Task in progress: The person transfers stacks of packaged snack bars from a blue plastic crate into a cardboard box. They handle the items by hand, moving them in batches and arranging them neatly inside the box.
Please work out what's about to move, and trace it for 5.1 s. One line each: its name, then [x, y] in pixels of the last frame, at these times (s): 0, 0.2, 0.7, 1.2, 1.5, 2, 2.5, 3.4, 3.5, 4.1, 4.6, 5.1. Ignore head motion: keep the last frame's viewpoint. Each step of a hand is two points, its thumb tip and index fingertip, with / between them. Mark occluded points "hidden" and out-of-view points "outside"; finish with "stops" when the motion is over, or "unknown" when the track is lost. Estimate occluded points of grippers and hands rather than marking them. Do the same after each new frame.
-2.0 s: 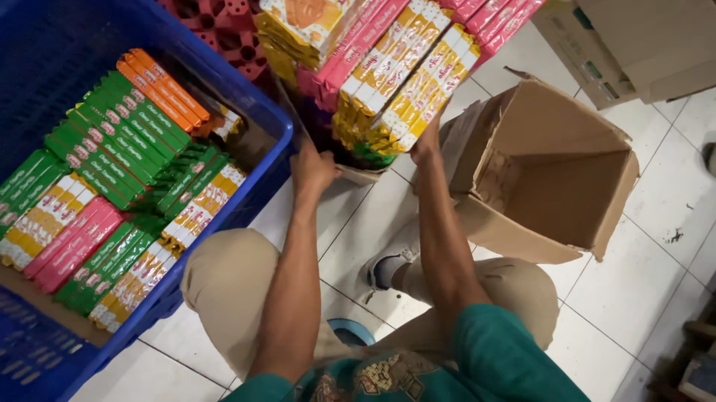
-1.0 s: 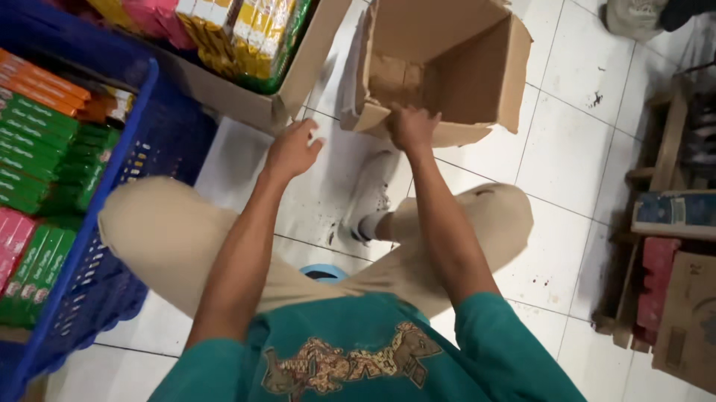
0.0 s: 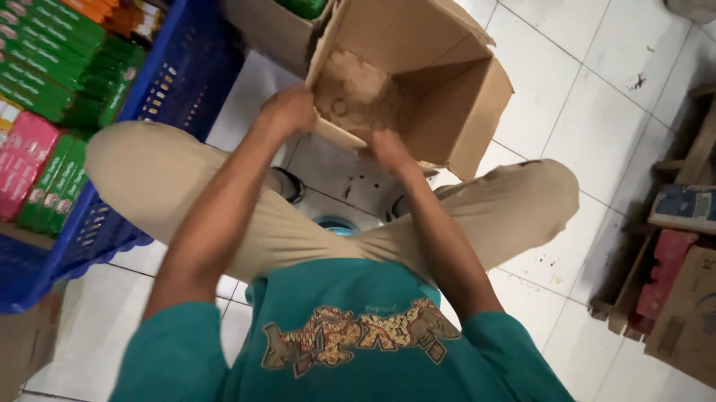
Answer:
small open cardboard box: [403, 89] [400, 85] [395, 85] [412, 75] [412, 75] [412, 75] [393, 86] [402, 83] [404, 87] [408, 85] [414, 84] [414, 84]
stack of yellow wafer packs: hidden hidden hidden hidden outside outside [408, 66] [337, 62] [337, 61] stops
left hand: [315, 126]/[313, 111] [304, 146]/[299, 127] [312, 98]/[316, 88] outside outside [391, 76]/outside [323, 95]/[324, 70] [315, 103]/[322, 59] [316, 105]/[323, 61] [334, 111]/[333, 66] [275, 104]/[274, 79] [117, 161]/[113, 130]
right hand: [358, 148]/[365, 151] [354, 156]/[352, 145] [348, 165]/[339, 136] [345, 129]/[340, 114] [360, 118]/[356, 105] [403, 61]/[420, 26] [395, 73]/[419, 61] [310, 63]/[343, 59] [311, 64]/[322, 48] [356, 98]/[365, 77] [362, 141]/[347, 112] [332, 128]/[335, 107]

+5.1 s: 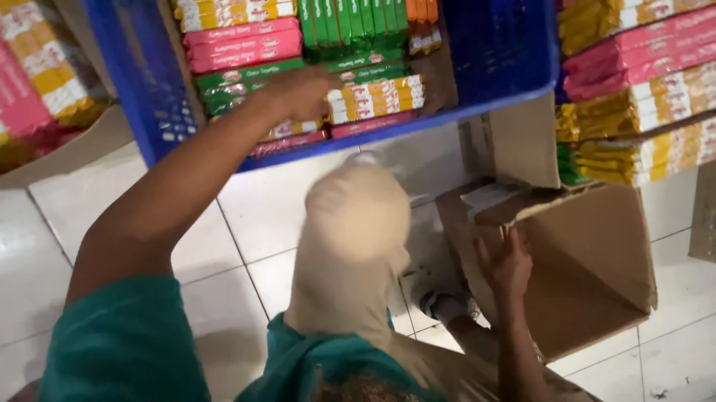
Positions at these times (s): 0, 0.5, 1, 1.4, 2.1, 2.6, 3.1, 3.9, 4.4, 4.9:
stack of yellow wafer packs: [375, 98] [384, 90] [424, 23] [676, 183] [560, 261] [530, 216] [524, 210] [537, 219] stops
stack of yellow wafer packs: [285, 128] [285, 128] [285, 128] [285, 128] [285, 128] [285, 128] [285, 128] [285, 128] [285, 128] [259, 114]
left hand: [329, 116]/[348, 90] [365, 128]/[388, 71] [412, 59]/outside [672, 204]/[707, 95] [511, 241]/[523, 221] [499, 238]/[535, 212] [504, 247]/[534, 217] [556, 227]/[579, 225] [285, 137]/[295, 120] [320, 132]/[333, 124]
right hand: [483, 243]/[504, 234] [468, 238]/[493, 240] [467, 244]/[495, 242] [623, 273]/[624, 225] [567, 260]/[608, 260] [529, 200]/[546, 208] [506, 197]/[537, 204] [540, 246]/[538, 251] [436, 206]/[445, 191] [422, 184]/[441, 163]

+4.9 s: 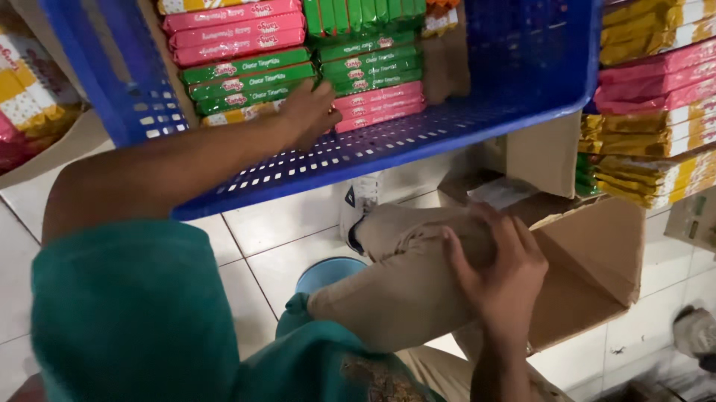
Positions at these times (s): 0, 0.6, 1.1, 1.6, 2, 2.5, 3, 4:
small open cardboard box: [565, 262] [565, 262] [565, 262] [565, 262] [565, 262] [565, 262] [548, 262] [561, 262]
stack of yellow wafer packs: [252, 114] [299, 116] [285, 120] [322, 131] outside [639, 337] [571, 283] [533, 234]
left hand: [320, 131]/[333, 121] [306, 151]/[337, 75] [281, 151]/[309, 90] [314, 167]/[329, 102] [567, 363]/[576, 373] [575, 385]/outside [510, 253]/[549, 231] [508, 251]/[553, 225]
right hand: [450, 232]/[472, 210] [475, 240]/[494, 229] [496, 251]/[511, 242] [514, 260]/[524, 258] [622, 307]/[597, 251] [621, 309]/[591, 278] [571, 273]/[566, 266] [536, 217]/[538, 238]

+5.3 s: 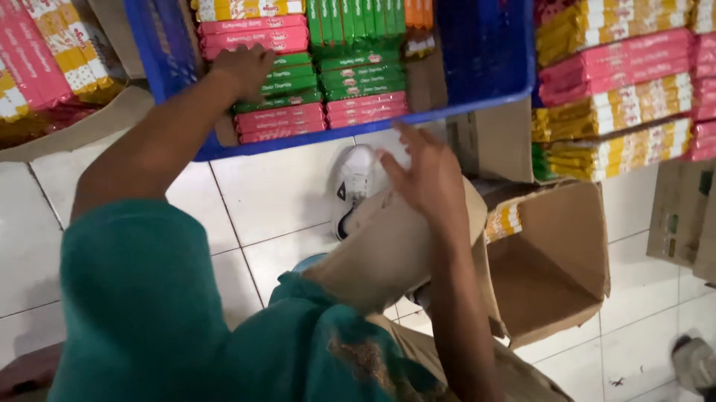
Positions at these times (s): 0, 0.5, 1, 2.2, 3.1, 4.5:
stack of green wafer packs: [274, 78] [264, 75] [285, 70] [560, 272] [504, 254] [498, 249]
left hand: [265, 110]/[273, 58] [268, 94]/[287, 51] [286, 101]/[287, 38] [503, 238]/[539, 217] [460, 217]/[477, 213] [492, 224]/[494, 223]
right hand: [382, 158]/[395, 126] [349, 147]/[358, 111] [361, 148]/[372, 117] [561, 282]/[588, 270] [500, 243]/[521, 253] [519, 225]/[516, 227]

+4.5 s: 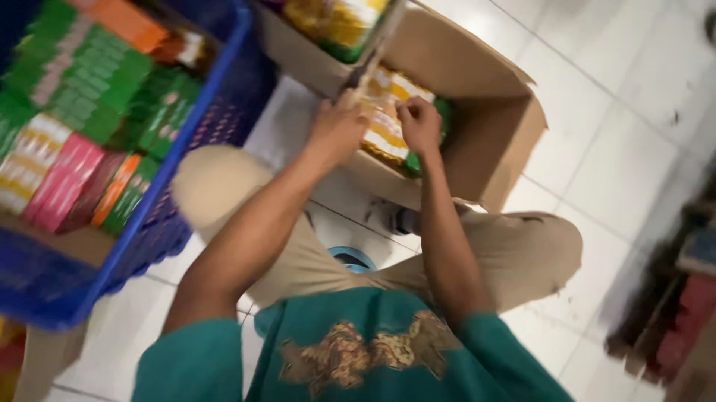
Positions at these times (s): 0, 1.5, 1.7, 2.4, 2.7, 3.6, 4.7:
stack of pink wafer packs: [65, 182] [75, 179] [62, 179] [107, 154] [350, 114] [382, 83] [384, 83]
left hand: [364, 131]/[368, 127] [112, 168]/[66, 140] [88, 180]/[52, 158] [139, 163]/outside [359, 111]/[323, 35] [340, 135]/[350, 126] [202, 57]/[211, 47]
right hand: [398, 103]/[399, 106] [130, 200]/[116, 172] [141, 197]/[130, 170] [227, 181]/[212, 89] [357, 134]/[385, 62] [359, 70]/[396, 46] [266, 97]/[268, 95]

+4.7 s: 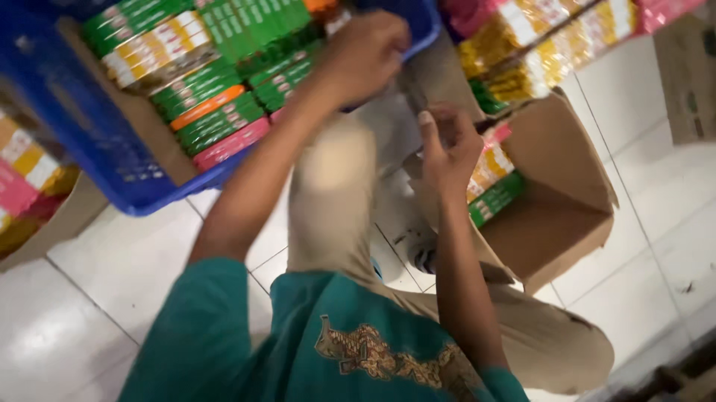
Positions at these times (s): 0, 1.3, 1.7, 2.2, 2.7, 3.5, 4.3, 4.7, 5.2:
stack of yellow wafer packs: [157, 51] [159, 51] [169, 16] [475, 138] [525, 184] [491, 166] [499, 163] stops
left hand: [391, 58]/[403, 55] [181, 66]/[152, 22] [174, 39]/outside [508, 152]/[504, 99] [452, 168]/[467, 152] [446, 163]/[475, 140] [458, 136]/[462, 119] [256, 47]/[250, 34] [161, 38]/outside
right hand: [429, 119]/[430, 118] [269, 95]/[277, 81] [283, 113]/[290, 101] [481, 161]/[545, 106] [532, 180]/[547, 190] [490, 141]/[526, 149] [485, 145]/[488, 139] [321, 147]/[314, 136] [283, 127]/[287, 110]

